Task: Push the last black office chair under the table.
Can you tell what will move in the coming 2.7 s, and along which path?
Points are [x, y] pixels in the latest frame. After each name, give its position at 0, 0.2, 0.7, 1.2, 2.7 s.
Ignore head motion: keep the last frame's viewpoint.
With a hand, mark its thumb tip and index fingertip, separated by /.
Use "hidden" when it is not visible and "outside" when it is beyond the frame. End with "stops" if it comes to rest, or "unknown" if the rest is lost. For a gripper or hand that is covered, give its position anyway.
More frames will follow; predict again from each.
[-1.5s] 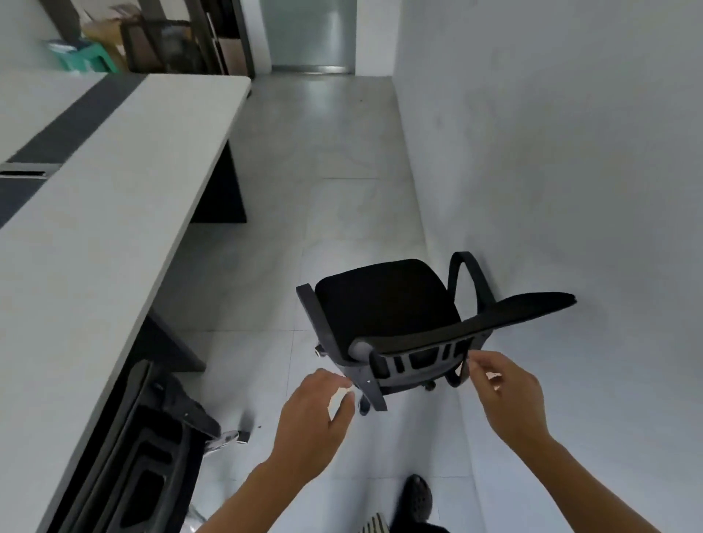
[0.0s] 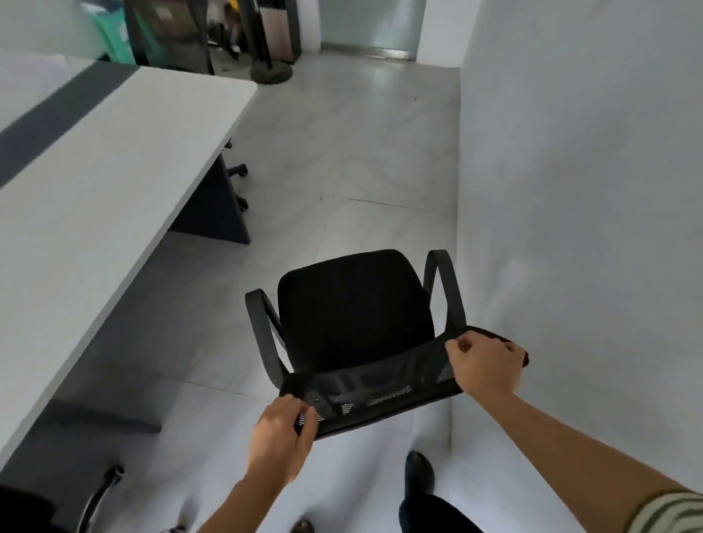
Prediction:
black mesh-back office chair: [362, 335] [361, 303] [309, 252] [254, 223] [139, 216]
left hand: [312, 407]/[308, 422] [337, 385]/[337, 400] [290, 320]/[294, 338] [250, 282]/[260, 299] [112, 256]/[117, 268]
right hand: [455, 336]/[459, 354] [450, 288]/[454, 301] [385, 229]/[390, 239] [316, 194]/[326, 202] [188, 175]/[199, 179]

